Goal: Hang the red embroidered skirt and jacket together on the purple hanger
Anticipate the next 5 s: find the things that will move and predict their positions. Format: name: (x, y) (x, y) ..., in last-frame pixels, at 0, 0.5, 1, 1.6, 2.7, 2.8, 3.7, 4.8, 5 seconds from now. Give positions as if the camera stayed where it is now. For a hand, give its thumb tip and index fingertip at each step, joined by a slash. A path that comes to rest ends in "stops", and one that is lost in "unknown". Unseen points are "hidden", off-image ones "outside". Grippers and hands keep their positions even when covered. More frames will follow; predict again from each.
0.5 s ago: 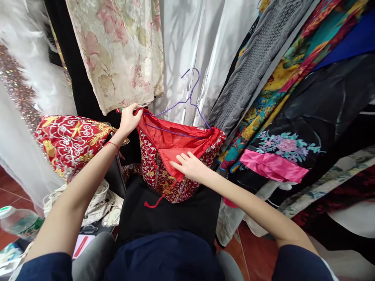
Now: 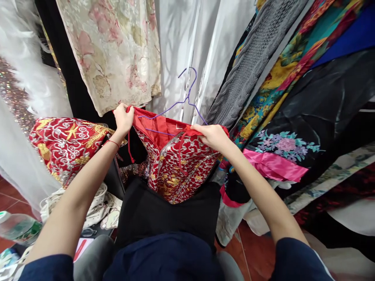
red embroidered skirt: (176, 162) (181, 157) (178, 159) (180, 161) stops
left hand: (132, 107)/(132, 110) (149, 108)/(147, 110) (146, 107)/(145, 103) (153, 136)/(152, 139) (167, 147)/(165, 149) (165, 146)/(164, 148) (163, 142)/(161, 146) (164, 145)/(162, 145) (164, 145)/(163, 147)
right hand: (201, 133)/(191, 131) (175, 111)/(169, 110) (156, 119)/(157, 111) (161, 119)/(161, 117) (162, 119)/(163, 117) (162, 119)/(163, 117) (162, 120)/(162, 117) stops

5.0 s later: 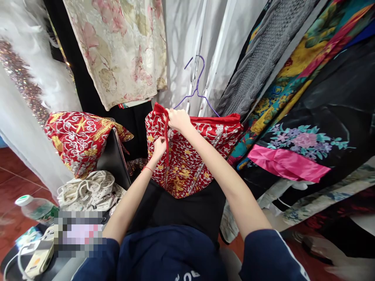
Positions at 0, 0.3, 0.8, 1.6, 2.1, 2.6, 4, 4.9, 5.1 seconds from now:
red embroidered skirt: (186, 156) (186, 155) (185, 157) (186, 157) (185, 159) (186, 159) (183, 152) (187, 142) (186, 142)
left hand: (168, 140)/(167, 141) (165, 137)/(166, 141) (166, 137)/(164, 139) (163, 132)/(163, 132) (158, 134)/(159, 136) (163, 137)/(162, 140) (156, 102)/(154, 111) (162, 140)/(164, 141) (163, 138)/(164, 138)
right hand: (165, 116)/(167, 112) (165, 117)/(166, 111) (165, 116)/(168, 111) (165, 119)/(163, 110) (164, 129)/(159, 130) (165, 124)/(161, 126) (227, 111)/(224, 113) (163, 128)/(163, 132) (165, 130)/(163, 133)

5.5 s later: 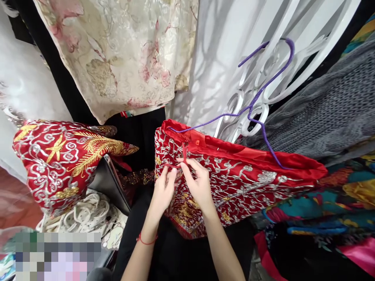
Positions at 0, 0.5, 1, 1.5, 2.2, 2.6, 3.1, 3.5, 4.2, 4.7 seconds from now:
red embroidered skirt: (218, 183) (221, 183) (221, 183) (222, 183) (219, 181) (219, 181) (220, 182) (229, 185) (227, 183) (231, 182)
left hand: (176, 169)/(178, 165) (181, 155)/(187, 145) (179, 155)/(183, 147) (182, 156)/(184, 156) (176, 173)/(178, 172) (175, 171)/(176, 174) (177, 161)/(178, 159) (173, 157)/(173, 157) (164, 149)/(166, 147) (187, 163)/(184, 161)
right hand: (183, 164)/(175, 161) (180, 169)/(175, 177) (190, 153)/(184, 155) (178, 162)/(178, 158) (176, 168)/(175, 182) (176, 175)/(177, 174) (181, 163)/(180, 169) (196, 147)/(188, 144) (185, 163)/(185, 173) (190, 158)/(184, 152)

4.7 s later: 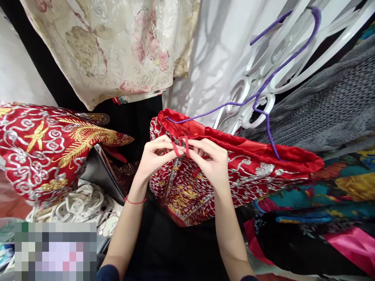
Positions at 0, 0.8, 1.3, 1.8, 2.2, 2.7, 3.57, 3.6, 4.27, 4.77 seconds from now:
red embroidered skirt: (230, 176) (240, 178) (220, 184) (221, 176) (226, 170) (220, 160) (212, 144) (214, 144) (236, 166) (199, 141)
red and gold embroidered jacket: (45, 148) (45, 148) (45, 148) (45, 148) (45, 148) (45, 148) (45, 148) (45, 148) (45, 148) (25, 152)
left hand: (184, 155)/(181, 153) (187, 148)/(184, 149) (165, 130)/(165, 131) (161, 132)/(159, 118) (165, 120)/(167, 117) (168, 112)/(168, 114) (164, 115)/(164, 115) (163, 115)/(163, 115) (160, 130)/(156, 116) (141, 176)/(143, 174)
right hand: (188, 150)/(182, 144) (193, 146)/(187, 143) (211, 143)/(206, 142) (220, 161)/(216, 154) (294, 163)/(289, 162) (287, 157)/(283, 159) (284, 153)/(281, 157) (285, 152)/(281, 156) (288, 153)/(308, 148) (42, 161)/(40, 165)

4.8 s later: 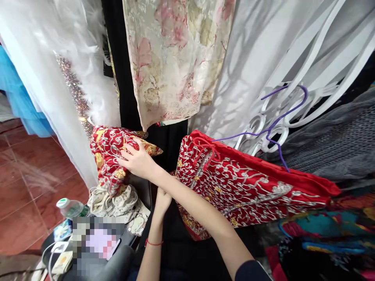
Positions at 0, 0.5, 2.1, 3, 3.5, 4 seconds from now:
red and gold embroidered jacket: (117, 156) (151, 147) (171, 154) (175, 153) (166, 156) (162, 158)
left hand: (175, 181)/(175, 179) (141, 136)/(116, 129) (182, 113)/(177, 119) unknown
right hand: (124, 162)/(119, 164) (167, 129)/(163, 132) unknown

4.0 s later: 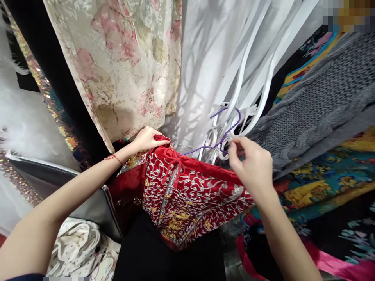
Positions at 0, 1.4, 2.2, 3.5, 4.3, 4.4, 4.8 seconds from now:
red and gold embroidered jacket: (129, 180) (148, 197) (162, 164) (157, 159) (162, 186) (160, 184) (173, 179)
purple wire hanger: (223, 140) (223, 144) (215, 143) (224, 145) (225, 144) (225, 144) (248, 140)
left hand: (169, 142)/(163, 144) (237, 143)/(211, 144) (166, 154)/(168, 151) (164, 172)/(150, 153) (171, 211)/(173, 190) (187, 213)/(181, 192) (241, 171)/(250, 164)
right hand: (224, 144)/(220, 146) (215, 173)/(218, 174) (236, 166)/(228, 167) (236, 165)/(227, 164) (234, 168)/(225, 166) (233, 168)/(224, 166) (243, 166)/(234, 169)

